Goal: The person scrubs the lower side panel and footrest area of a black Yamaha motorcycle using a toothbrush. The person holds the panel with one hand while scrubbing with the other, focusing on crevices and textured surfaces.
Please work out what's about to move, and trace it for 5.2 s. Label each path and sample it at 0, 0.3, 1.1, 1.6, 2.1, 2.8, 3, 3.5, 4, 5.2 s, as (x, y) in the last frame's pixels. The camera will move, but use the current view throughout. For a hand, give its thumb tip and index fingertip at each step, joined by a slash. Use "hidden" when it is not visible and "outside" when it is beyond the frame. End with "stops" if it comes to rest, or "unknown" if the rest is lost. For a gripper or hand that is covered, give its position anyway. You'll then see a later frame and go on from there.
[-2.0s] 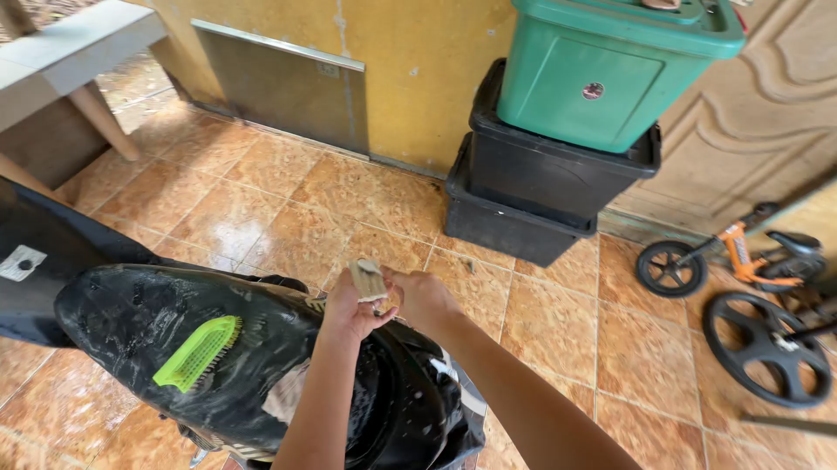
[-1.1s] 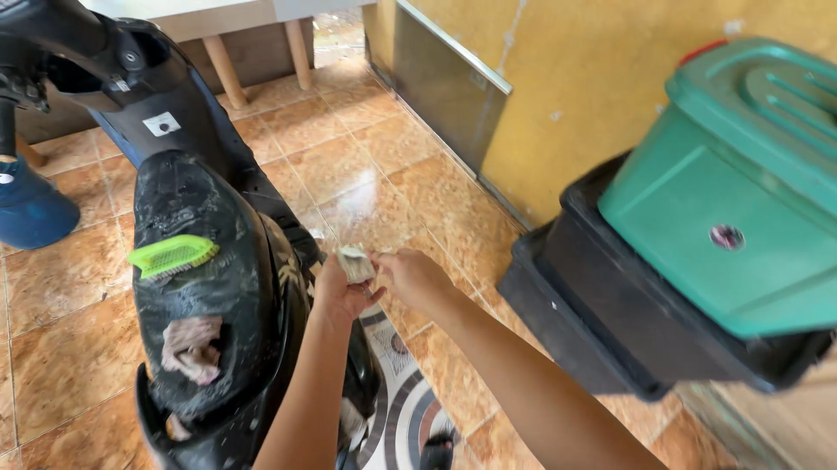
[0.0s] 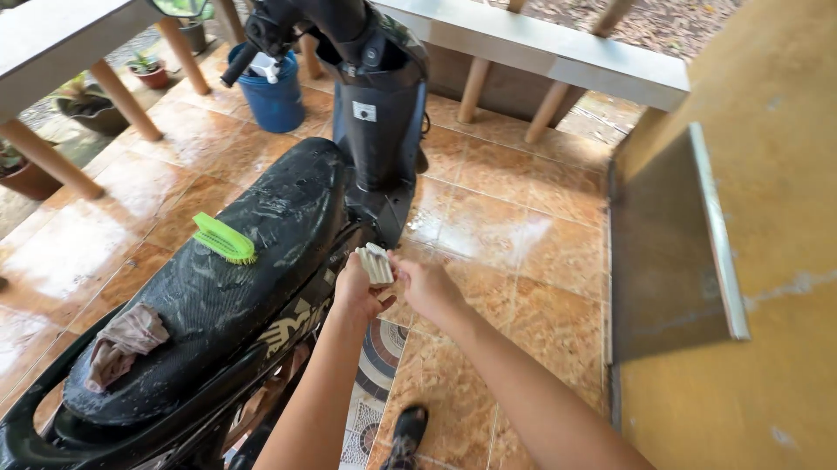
white ridged soap bar: (374, 266) (359, 247) (340, 198) (350, 202) (344, 195) (333, 186) (335, 187) (342, 184) (351, 199) (345, 176)
white toothbrush: (386, 256) (364, 239) (340, 188) (351, 188) (343, 173) (369, 154) (356, 181) (368, 173) (370, 187) (364, 191)
left hand: (353, 254)/(376, 256) (334, 232)/(357, 234) (317, 181)/(336, 183) (327, 184)/(340, 185) (318, 175)/(331, 175) (315, 168)/(318, 167) (319, 169)/(321, 170) (336, 175)/(324, 171) (351, 198)/(329, 187) (342, 258)/(332, 234)
right hand: (408, 275)/(388, 253) (389, 258)/(369, 237) (355, 208)/(343, 188) (363, 204)/(356, 189) (357, 187)/(348, 171) (380, 171)/(368, 156) (377, 194)/(358, 176) (384, 191)/(371, 173) (384, 192)/(373, 185) (380, 206)/(366, 192)

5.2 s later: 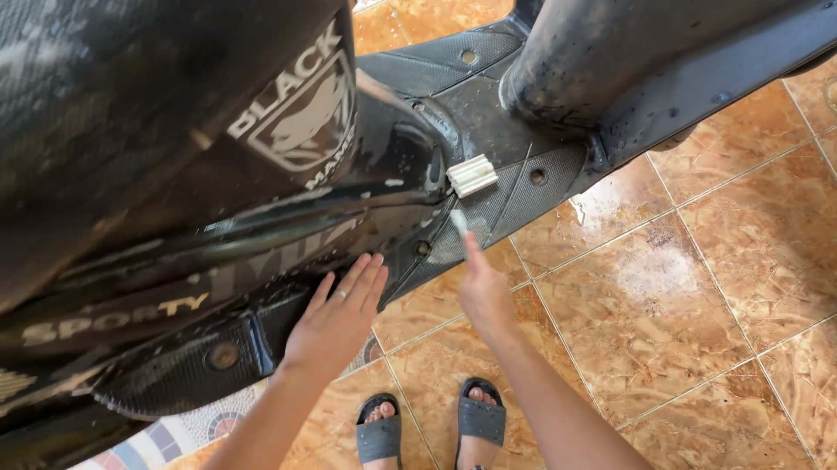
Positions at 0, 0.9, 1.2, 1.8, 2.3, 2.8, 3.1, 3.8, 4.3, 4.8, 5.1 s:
white toothbrush: (464, 231) (284, 369) (178, 432) (148, 442) (88, 456) (122, 441) (134, 423) (165, 428) (100, 435) (150, 402) (130, 418)
left hand: (365, 309)/(380, 268) (219, 437)/(197, 414) outside outside outside outside outside/(10, 465) outside outside/(7, 453) outside/(12, 448) outside
right hand: (468, 268)/(466, 234) (304, 406)/(310, 397) (201, 467)/(213, 459) outside/(191, 467) outside outside/(167, 462) (169, 459)/(184, 451) (186, 467)/(198, 454) outside/(145, 467) (186, 446)/(197, 448) (169, 451)/(186, 447)

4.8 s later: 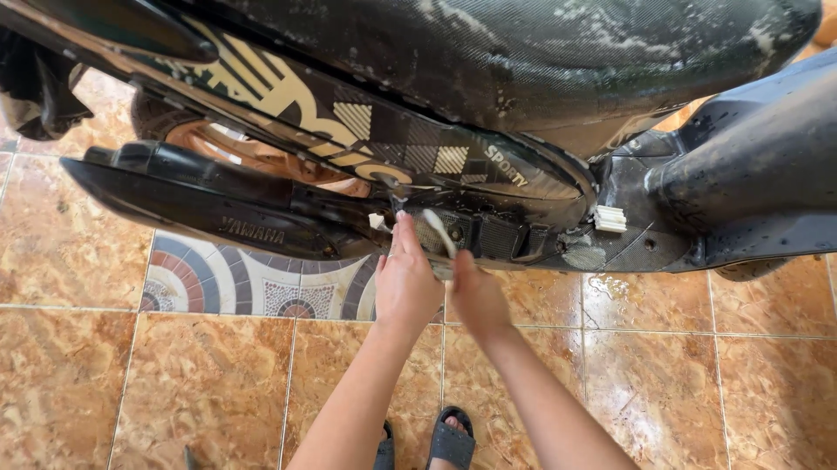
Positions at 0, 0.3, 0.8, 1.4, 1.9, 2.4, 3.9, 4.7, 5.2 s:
white toothbrush: (445, 236) (428, 240) (451, 236) (479, 251) (466, 283) (468, 272) (468, 273) (447, 269) (469, 268)
left hand: (427, 277)/(396, 216) (433, 272)/(399, 215) (416, 279)/(405, 218) (395, 279)/(415, 225) stops
right hand: (456, 273)/(454, 279) (446, 270)/(448, 275) (454, 266)/(456, 275) (477, 279)/(470, 291) (463, 306)/(460, 313) (464, 302)/(459, 311) (464, 296)/(460, 305) (440, 296)/(432, 307) (468, 297)/(464, 305)

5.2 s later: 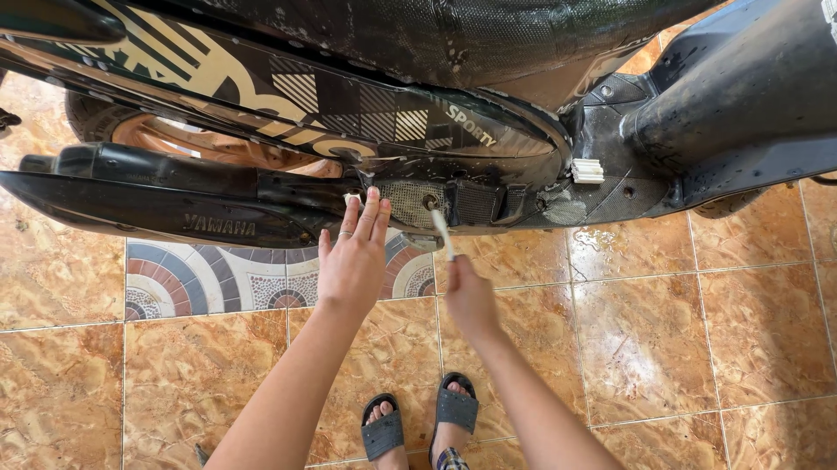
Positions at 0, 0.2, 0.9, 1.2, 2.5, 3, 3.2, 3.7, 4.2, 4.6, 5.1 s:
white toothbrush: (446, 238) (426, 233) (462, 234) (450, 233) (432, 229) (429, 219) (417, 195) (427, 207) (430, 198) (431, 189) (420, 176)
left hand: (363, 254)/(383, 198) (366, 254)/(385, 197) (368, 257)/(387, 197) (367, 256)/(387, 197) (410, 253)/(375, 184) (355, 264)/(327, 199) (363, 255)/(340, 186) (415, 244)/(370, 184) stops
right hand: (448, 267)/(445, 275) (439, 261)/(437, 265) (466, 254)/(463, 260) (457, 256)/(456, 258) (439, 252)/(440, 254) (437, 251)/(438, 256) (427, 223)/(430, 228) (440, 230)/(442, 231) (440, 219)/(446, 223) (446, 210)/(452, 210) (443, 190)/(448, 188)

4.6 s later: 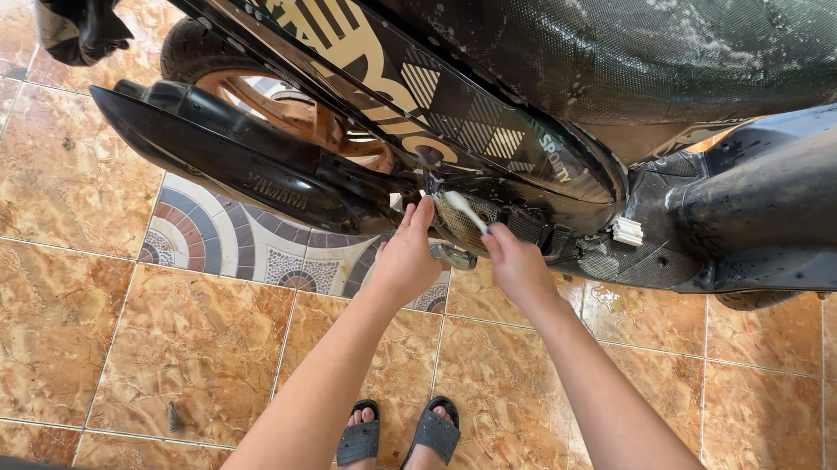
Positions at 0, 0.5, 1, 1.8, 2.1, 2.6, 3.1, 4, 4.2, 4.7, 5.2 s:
white toothbrush: (472, 215) (464, 201) (479, 212) (470, 204) (471, 202) (469, 202) (489, 248) (486, 256) (495, 235) (485, 248) (475, 230)
left hand: (444, 265)/(424, 197) (443, 261)/(423, 195) (443, 262)/(422, 194) (443, 263)/(421, 194) (440, 262)/(420, 193) (442, 260)/(416, 191) (434, 261)/(438, 207) (415, 255)/(449, 208) (415, 253)/(449, 210) (406, 253)/(448, 208) (415, 254)/(450, 208)
right hand: (483, 240)/(488, 242) (484, 220)/(489, 219) (493, 228)/(495, 230) (491, 219)/(499, 218) (490, 219)/(497, 222) (490, 227)/(493, 227) (485, 277)/(484, 290) (481, 283)/(474, 291) (486, 262)/(478, 275) (476, 276)/(469, 287) (473, 259)/(464, 268)

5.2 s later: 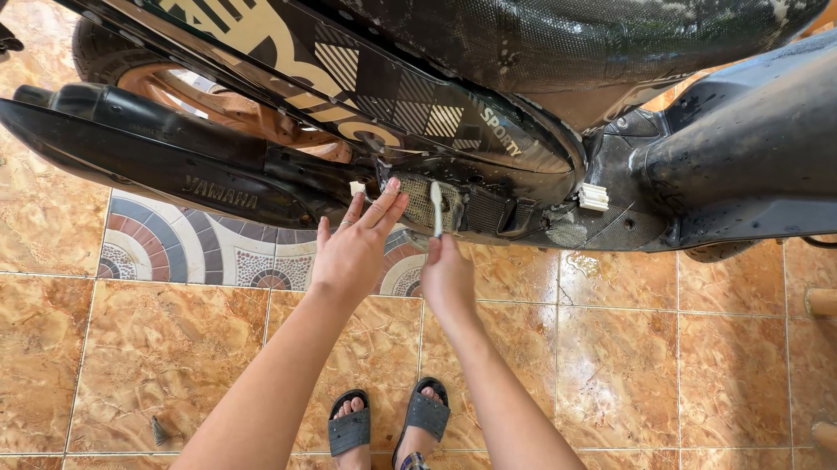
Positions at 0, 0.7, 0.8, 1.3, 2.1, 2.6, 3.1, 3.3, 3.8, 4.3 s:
white toothbrush: (437, 211) (425, 205) (440, 205) (441, 219) (438, 208) (425, 212) (434, 225) (420, 198) (428, 220) (429, 218)
left hand: (374, 242)/(406, 192) (382, 243)/(405, 193) (375, 244)/(404, 192) (396, 246)/(405, 192) (368, 247)/(407, 192) (382, 239)/(395, 191) (354, 239)/(397, 191) (359, 238)/(393, 189) (355, 242)/(391, 193) (356, 247)/(393, 191)

